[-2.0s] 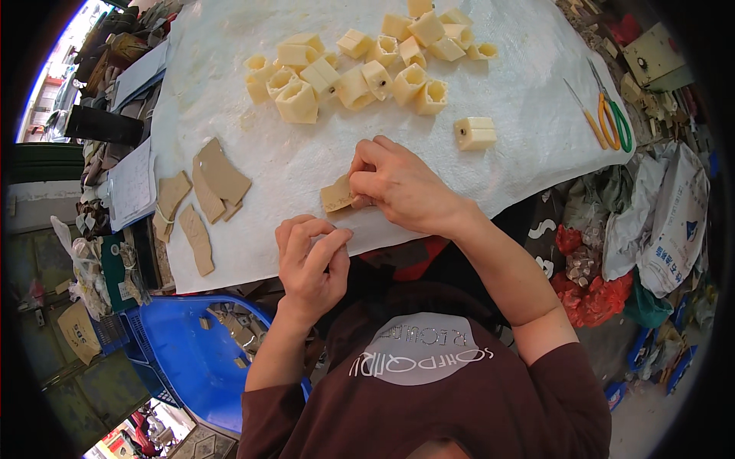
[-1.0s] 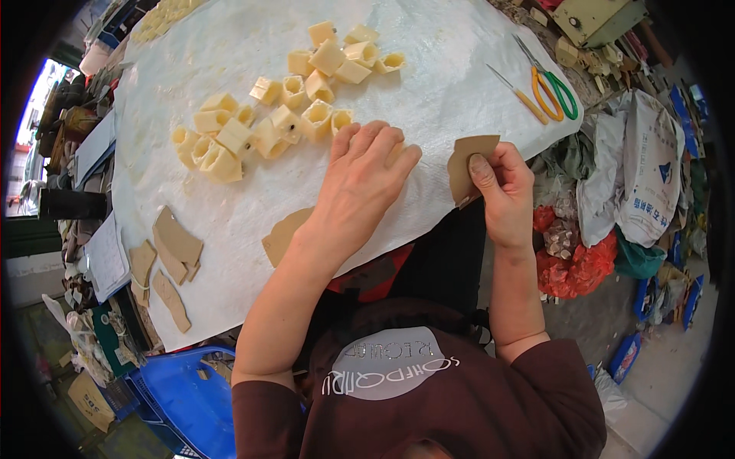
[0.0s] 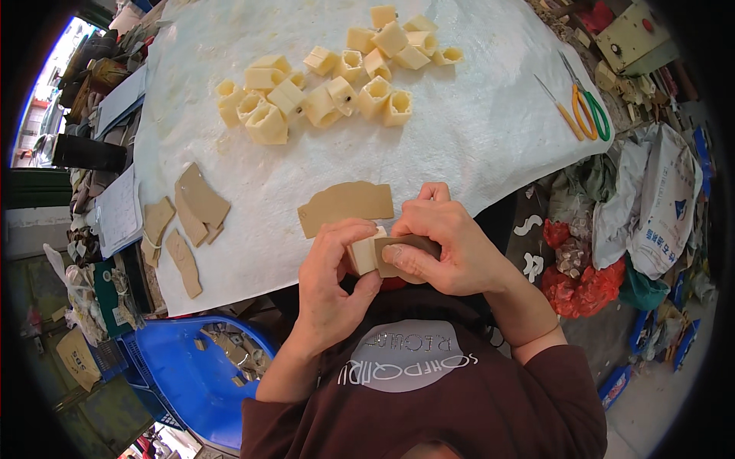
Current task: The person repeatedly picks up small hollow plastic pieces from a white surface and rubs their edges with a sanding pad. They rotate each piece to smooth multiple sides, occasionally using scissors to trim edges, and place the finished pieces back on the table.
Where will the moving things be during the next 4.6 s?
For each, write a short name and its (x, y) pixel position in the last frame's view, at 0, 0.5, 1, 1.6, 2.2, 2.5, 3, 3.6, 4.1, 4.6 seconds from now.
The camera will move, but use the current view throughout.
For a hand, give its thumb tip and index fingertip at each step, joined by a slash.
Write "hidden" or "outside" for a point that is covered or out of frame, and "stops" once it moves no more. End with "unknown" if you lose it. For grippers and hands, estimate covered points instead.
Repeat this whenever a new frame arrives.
tan leather wrap piece: (404, 249) (409, 247) (414, 245) (413, 239) (417, 222) (434, 230) (427, 236) (421, 250) (424, 245) (414, 251)
cream hollow plastic block: (366, 252) (371, 254) (378, 257) (381, 245) (374, 232) (387, 253) (387, 277) (391, 263) (394, 256) (384, 259)
left hand: (375, 271)/(370, 233) (381, 270)/(377, 230) (393, 268)/(389, 230) (394, 263)/(394, 222) (385, 253)/(371, 231) (392, 277)/(381, 259) (402, 301)/(390, 286) (406, 286)/(392, 271) (408, 289)/(398, 256) (404, 284)/(388, 239)
right hand: (397, 259)/(403, 252) (400, 256)/(410, 248) (405, 248)/(405, 233) (411, 262)/(388, 217) (395, 316)/(415, 292) (442, 263)/(416, 227) (421, 251)/(424, 245) (414, 259)/(427, 242) (412, 248)/(431, 238) (411, 250)/(415, 244)

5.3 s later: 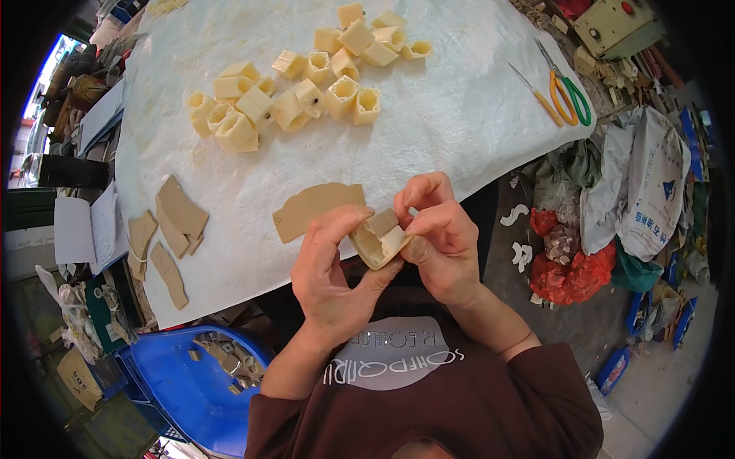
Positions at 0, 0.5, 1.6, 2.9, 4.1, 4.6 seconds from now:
tan leather wrap piece: (377, 239) (372, 244) (386, 268) (374, 240) (375, 244) (368, 242)
cream hollow plastic block: (378, 241) (372, 244) (386, 268) (374, 240) (375, 244) (368, 242)
left hand: (399, 259)/(363, 215) (391, 255)/(370, 225) (407, 280)/(370, 268) (397, 243)/(366, 240) (391, 270)/(355, 226) (385, 265)/(357, 223)
right hand: (397, 246)/(411, 234) (377, 268)/(396, 250) (415, 257)/(377, 221) (384, 257)/(371, 207) (396, 243)/(391, 224) (386, 255)/(373, 214)

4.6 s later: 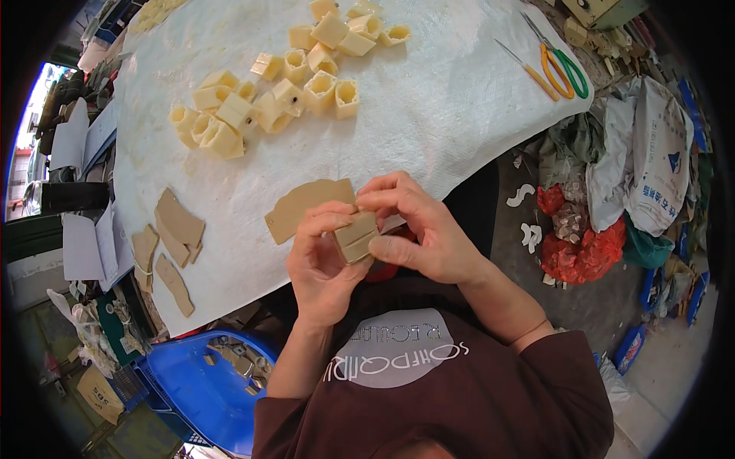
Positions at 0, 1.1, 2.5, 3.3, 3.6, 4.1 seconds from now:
tan leather wrap piece: (357, 238) (371, 243) (358, 251) (354, 243) stops
cream hollow plastic block: (357, 238) (371, 243) (358, 251) (354, 243) (352, 255) (350, 247)
left hand: (377, 260)/(344, 219) (350, 273)/(353, 187) (324, 232)/(358, 216) (306, 227)/(356, 196) (292, 224)/(352, 194) (296, 221)/(345, 191)
right hand: (376, 249)/(360, 208) (373, 282)/(348, 230) (368, 266)/(361, 226) (361, 271)/(349, 238) (373, 279)/(347, 235) (358, 274)/(342, 243)

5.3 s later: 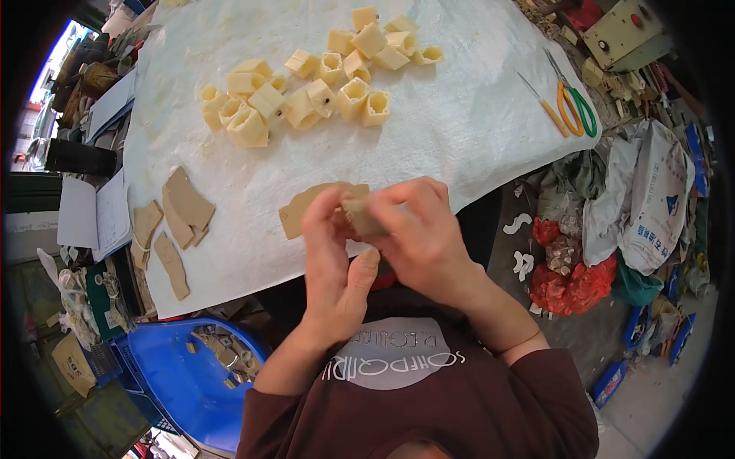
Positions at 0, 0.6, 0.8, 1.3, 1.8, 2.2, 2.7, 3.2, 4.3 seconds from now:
tan leather wrap piece: (365, 216) (378, 227) (382, 228) (374, 230) (399, 265) (396, 258) (395, 242) (393, 245) (384, 208)
cream hollow plastic block: (365, 216) (378, 227) (382, 228) (374, 230) (399, 265) (396, 258) (395, 242) (393, 245) (384, 208)
left hand: (369, 250)/(340, 187) (374, 244)/(376, 198) (369, 237)/(380, 199) (356, 229)/(375, 200) (388, 280)/(405, 236) (385, 258)/(405, 230) (388, 246)/(405, 225) (375, 229)/(392, 217) (401, 225)/(381, 177)
right hand: (376, 240)/(366, 205) (391, 232)/(384, 216) (392, 234)/(387, 212) (388, 242)/(381, 215) (391, 225)/(381, 243) (391, 230)/(372, 240) (406, 228)/(372, 224) (400, 238)/(376, 213) (511, 143)/(512, 130)

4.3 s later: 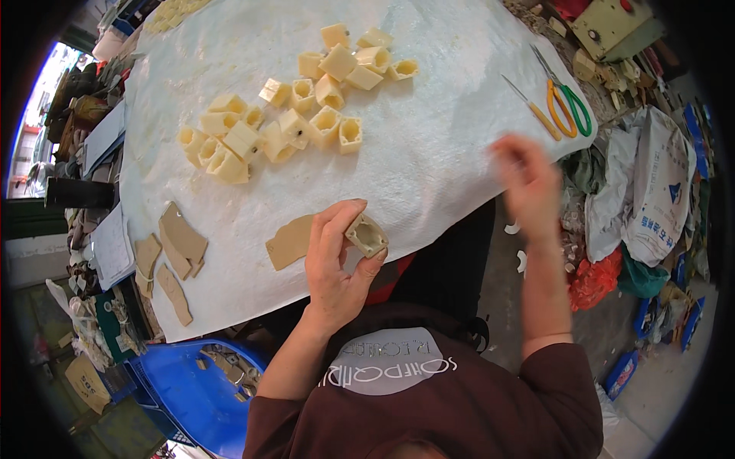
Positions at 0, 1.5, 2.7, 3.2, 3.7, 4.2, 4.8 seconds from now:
tan leather wrap piece: (366, 236) (330, 264) (331, 272) (329, 279) (332, 283) (333, 289) (354, 306)
cream hollow plastic block: (366, 236) (333, 264) (333, 269) (329, 278) (332, 282) (333, 285) (353, 305)
green and orange scissors: (563, 100) (420, 265) (432, 249) (437, 250) (439, 257) (440, 256) (454, 268)
left hand: (385, 251)/(361, 206) (352, 271)/(315, 240) (344, 289)/(334, 238) (336, 313)/(347, 253) (334, 320)/(352, 252) (327, 322)/(358, 262) (343, 334)/(375, 285)
right hand: (500, 156)/(500, 142) (438, 301)/(436, 239) (452, 258)/(441, 226) (451, 266)/(443, 228) (438, 285)/(442, 232) (440, 283)/(441, 236) (448, 287)/(454, 243)

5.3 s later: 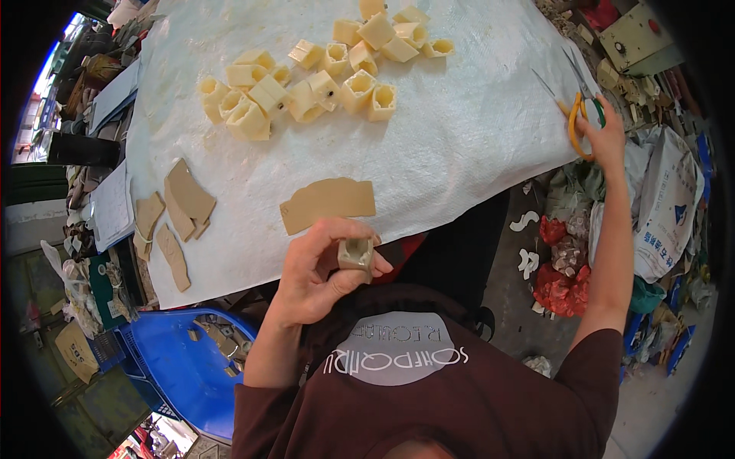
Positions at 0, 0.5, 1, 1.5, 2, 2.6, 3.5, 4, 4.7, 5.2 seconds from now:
tan leather wrap piece: (355, 259) (319, 254) (213, 338) hidden hidden hidden hidden hidden hidden hidden
tan leather wrap piece: (327, 201) (327, 201) (313, 206) (316, 189) (432, 137) (406, 122) (392, 227) (387, 245) (387, 248) (391, 237)
cream hollow plastic block: (355, 255) (319, 253) (213, 338) hidden hidden hidden hidden hidden hidden hidden
cream hollow plastic block: (357, 91) (357, 91) (357, 91) (357, 91) (352, 92) (345, 93) (335, 233) (344, 239) (352, 254) (358, 252)
green and orange scissors: (586, 110) (577, 81) (581, 93) stops
left hand: (371, 283)/(371, 238) (340, 272)/(309, 214) (225, 338)/(205, 331) (205, 312)/(195, 301) (351, 111)/(357, 76) (335, 104)/(335, 66) (350, 244)/(337, 198) (360, 260)/(344, 212) (366, 273)/(361, 225) (369, 269)/(363, 223)
right hand: (580, 113)/(597, 93) (581, 79)/(583, 69) (348, 224)/(347, 210) (341, 196)/(334, 191) (423, 139)/(426, 125) (415, 136)/(406, 115) (391, 237)/(390, 220) (382, 250)/(388, 243) (383, 257)/(390, 246) (385, 248)/(385, 228)

